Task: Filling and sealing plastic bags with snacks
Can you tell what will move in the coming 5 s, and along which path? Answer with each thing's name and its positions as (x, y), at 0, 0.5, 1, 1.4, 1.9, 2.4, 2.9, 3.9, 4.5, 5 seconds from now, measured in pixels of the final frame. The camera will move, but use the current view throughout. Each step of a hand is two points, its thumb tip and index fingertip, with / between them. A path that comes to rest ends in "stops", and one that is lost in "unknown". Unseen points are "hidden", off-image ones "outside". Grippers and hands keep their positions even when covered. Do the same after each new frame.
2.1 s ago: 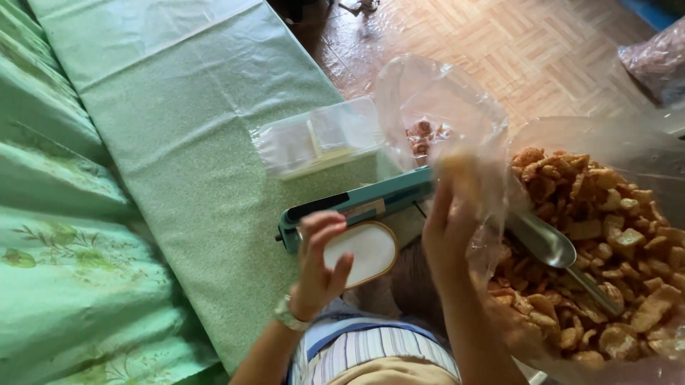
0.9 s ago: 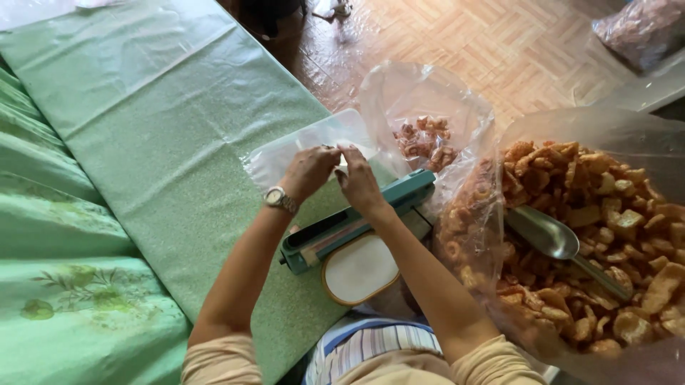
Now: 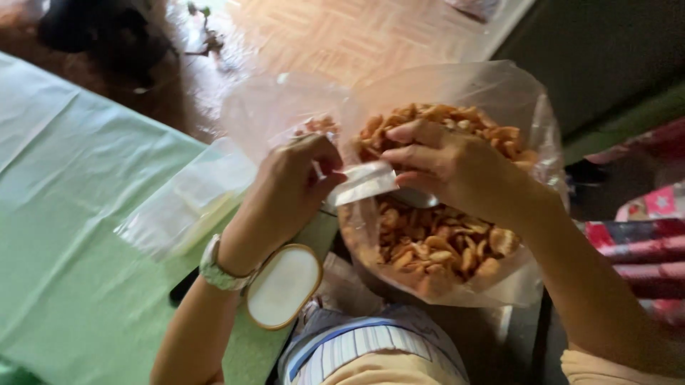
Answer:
metal scoop: (420, 199) (420, 184) (422, 194) (416, 198) (414, 223) (415, 225) (442, 205) (496, 195) (513, 185) (545, 175)
small clear snack bag: (362, 183) (376, 218) (315, 226) (327, 244) (337, 241) (323, 217) (302, 188) (412, 152) (400, 169) (447, 183)
left hand: (342, 178)/(334, 170) (340, 219)/(329, 213) (262, 252)/(262, 260) (331, 252)/(334, 250) (358, 262)/(363, 252) (347, 261)/(348, 262) (366, 206)/(369, 203) (445, 168)/(447, 171) (435, 177)/(439, 175) (434, 164)/(432, 177)
right hand: (397, 181)/(388, 159) (447, 189)/(446, 182) (454, 186)/(427, 180) (449, 193)/(426, 186) (434, 216)/(421, 209) (439, 223)/(426, 212) (474, 209)/(462, 201) (524, 214)/(519, 187) (531, 200)/(533, 196) (578, 199)/(569, 184)

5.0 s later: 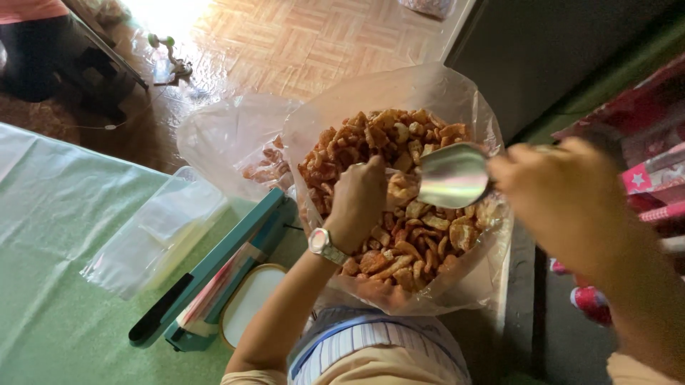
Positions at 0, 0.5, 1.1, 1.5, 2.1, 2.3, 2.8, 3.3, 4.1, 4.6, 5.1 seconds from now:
metal scoop: (460, 175) (420, 194) stops
small clear snack bag: (396, 188) (370, 194) (390, 203) (384, 184) (391, 182) (392, 175) (356, 182) (377, 185) (329, 220) (372, 200) (369, 193)
left hand: (381, 171)/(381, 184) (371, 172)/(369, 165) (377, 203)/(368, 149) (396, 246)/(399, 208) (401, 218)/(379, 171) (382, 212)/(364, 164) (334, 211)/(384, 186) (334, 202)/(365, 170) (347, 275)/(314, 200) (388, 245)/(371, 198) (356, 246)/(353, 201)
right hand: (511, 191)/(501, 178) (457, 194)/(451, 187) (388, 173)/(396, 166) (414, 143)/(418, 163) (411, 194)/(404, 191) (399, 188)/(393, 189) (439, 177)/(438, 97) (371, 239)/(405, 157) (415, 229)/(369, 178) (402, 236)/(407, 193) (373, 251)/(385, 194)

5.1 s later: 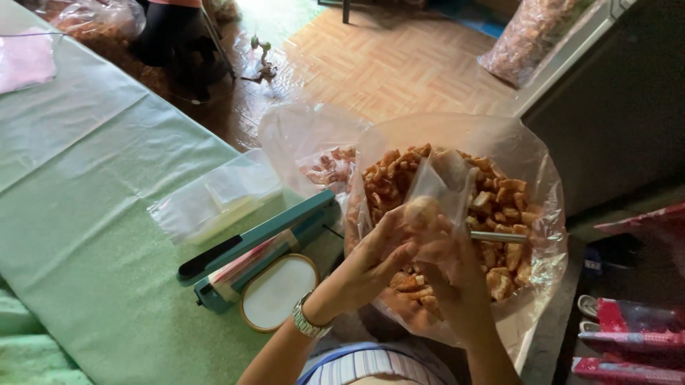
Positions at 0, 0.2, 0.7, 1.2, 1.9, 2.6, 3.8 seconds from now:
small clear snack bag: (433, 210) (399, 219) (279, 267) (277, 276) (270, 277) (265, 307) (270, 288)
left hand: (414, 249)/(418, 212) (379, 260)/(380, 216) (287, 289)/(259, 255) (256, 298)/(254, 275) (258, 280)/(256, 271) (239, 289)/(234, 300) (264, 299)/(255, 273)
right hand: (421, 263)/(444, 218) (389, 271)/(420, 218) (308, 259)/(288, 244) (301, 266)/(288, 267) (276, 264)/(268, 254) (277, 266)/(284, 265) (290, 269)/(273, 267)

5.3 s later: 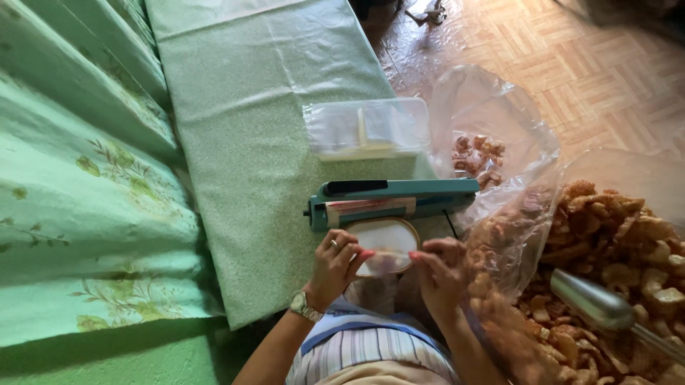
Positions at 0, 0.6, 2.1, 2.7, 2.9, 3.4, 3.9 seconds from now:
small clear snack bag: (383, 262) (374, 243) (363, 234) (366, 231) (357, 222) stops
left hand: (371, 248)/(361, 249) (358, 226)/(364, 226) (345, 203)/(335, 201) (349, 207)/(349, 202) (348, 203)/(351, 201) (355, 193)/(351, 200) (358, 190)/(361, 184)
right hand: (412, 251)/(413, 251) (398, 228)/(395, 225) (382, 202)/(380, 199) (388, 206)/(385, 198) (386, 214)/(380, 202) (336, 166)/(343, 143) (330, 169)/(339, 149)

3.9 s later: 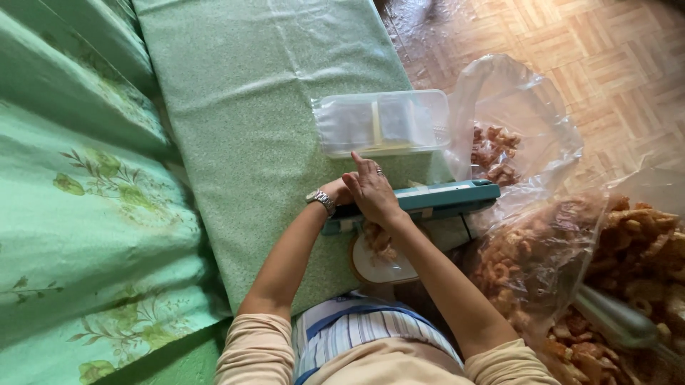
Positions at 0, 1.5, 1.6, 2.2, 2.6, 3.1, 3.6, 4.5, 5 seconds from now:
small clear snack bag: (377, 238) (377, 238) (377, 238) (377, 238) (375, 237) (377, 238) (378, 235) (384, 246) (412, 262)
left hand: (371, 196)/(374, 189) (356, 176)/(352, 181) (357, 176)/(352, 181) (362, 172)/(355, 182) (367, 175)/(355, 181) (367, 175)/(356, 182) (386, 173)/(372, 177) (367, 224)/(350, 195) (405, 277)/(400, 263)
right hand: (344, 178)/(352, 153) (352, 174)/(347, 157) (352, 174)/(345, 159) (394, 170)/(378, 154) (388, 231)/(396, 223) (374, 233)/(381, 237) (376, 228)/(381, 225) (388, 252)/(386, 231) (414, 285)/(423, 261)

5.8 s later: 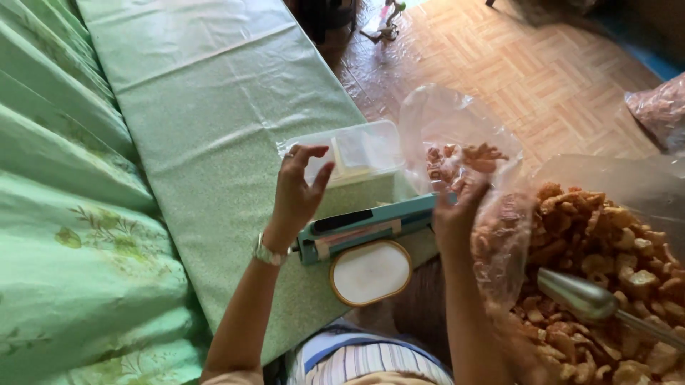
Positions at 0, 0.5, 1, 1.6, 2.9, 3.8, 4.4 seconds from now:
metal scoop: (591, 299) (591, 299) (591, 299) (591, 299) (531, 265) (510, 286) (553, 291)
small clear plastic bag: hidden (341, 175) (367, 132) (598, 240) (453, 215) (475, 238) (498, 219)
left hand: (336, 166)/(329, 149) (326, 186)/(326, 178) (358, 140)/(367, 124) (575, 244)/(573, 239) (450, 243)/(449, 244) (477, 266)/(475, 266) (515, 250)/(518, 255)
right hand: (442, 182)/(478, 172) (351, 178)/(353, 164) (377, 135)/(376, 132) (601, 268)/(614, 229) (544, 281)/(552, 284) (537, 305)/(533, 294) (574, 317)/(563, 301)

